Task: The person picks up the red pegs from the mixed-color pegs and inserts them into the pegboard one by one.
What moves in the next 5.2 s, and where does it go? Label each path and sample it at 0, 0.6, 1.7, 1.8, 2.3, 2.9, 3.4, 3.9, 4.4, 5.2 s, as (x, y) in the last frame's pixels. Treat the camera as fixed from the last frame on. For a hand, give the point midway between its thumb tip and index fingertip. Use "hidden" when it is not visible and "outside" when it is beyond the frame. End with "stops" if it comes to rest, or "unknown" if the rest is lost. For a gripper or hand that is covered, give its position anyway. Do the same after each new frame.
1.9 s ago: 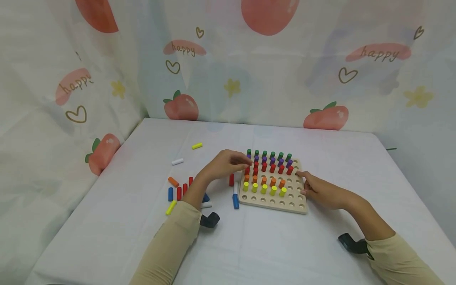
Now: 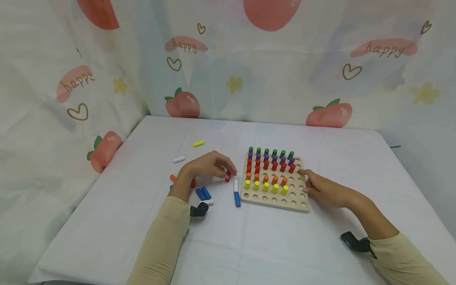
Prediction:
red wooden peg: (228, 176) (225, 171) (224, 173) (224, 173) (224, 168) (224, 153) (232, 149) (239, 149) (251, 155) (261, 158)
left hand: (240, 174) (237, 171) (236, 175) (236, 175) (235, 170) (234, 152) (241, 147) (249, 148) (261, 154) (271, 158)

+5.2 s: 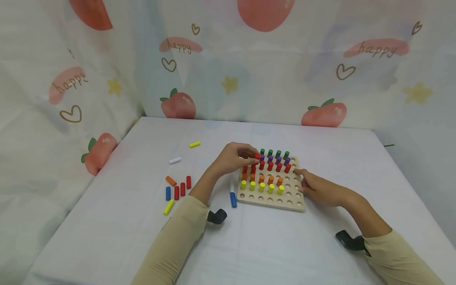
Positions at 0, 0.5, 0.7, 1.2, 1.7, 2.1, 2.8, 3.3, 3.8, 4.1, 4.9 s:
red wooden peg: (256, 158) (259, 160) (261, 162) (263, 163) (264, 166) (264, 168) (263, 168) stops
left hand: (266, 158) (268, 161) (270, 162) (272, 164) (273, 166) (273, 169) (272, 170) (272, 170) (272, 170) (272, 170) (263, 166)

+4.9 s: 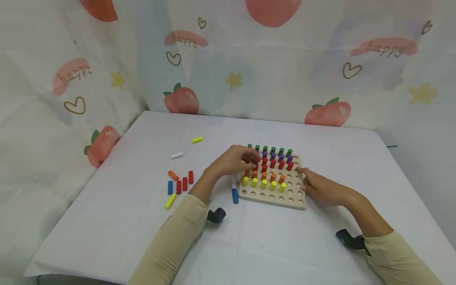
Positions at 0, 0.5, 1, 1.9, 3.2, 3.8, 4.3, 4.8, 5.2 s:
red wooden peg: (191, 177) (191, 177) (191, 177) (191, 177) (190, 174) (190, 174) (192, 168) (199, 163) (208, 158)
left hand: (266, 163) (255, 161) (235, 163) (199, 168) (201, 176) (201, 175) (203, 169) (209, 164) (219, 159)

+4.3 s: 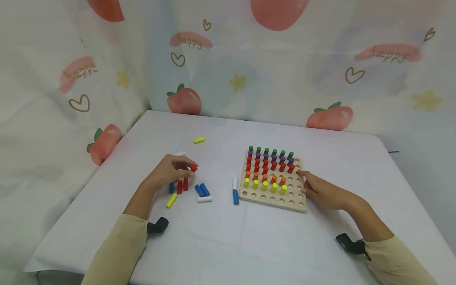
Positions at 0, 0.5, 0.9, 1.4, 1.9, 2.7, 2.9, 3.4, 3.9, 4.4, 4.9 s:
red wooden peg: (194, 168) (201, 163) (211, 158) (229, 156) (245, 155) (263, 157) (268, 158) (274, 161) (278, 164) stops
left hand: (205, 170) (211, 164) (221, 160) (240, 159) (255, 157) (272, 159) (276, 161) (282, 164) (286, 166) stops

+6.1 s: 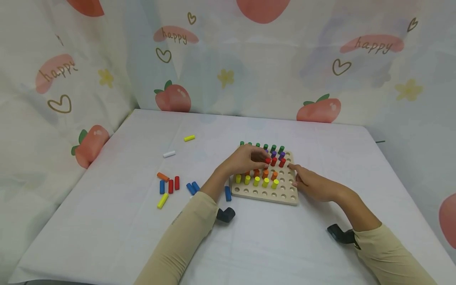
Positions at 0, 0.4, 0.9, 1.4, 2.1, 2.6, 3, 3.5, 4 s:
left hand: (277, 162) (276, 164) (275, 164) (276, 164) (275, 165) (275, 165) (275, 165) (274, 166) (266, 165)

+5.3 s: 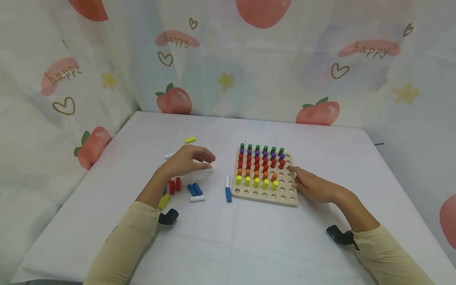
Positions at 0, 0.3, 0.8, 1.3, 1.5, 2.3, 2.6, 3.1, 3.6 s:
left hand: (221, 163) (211, 164) (195, 170) (187, 177) (187, 179) (190, 183) (191, 182) (192, 183) (194, 186)

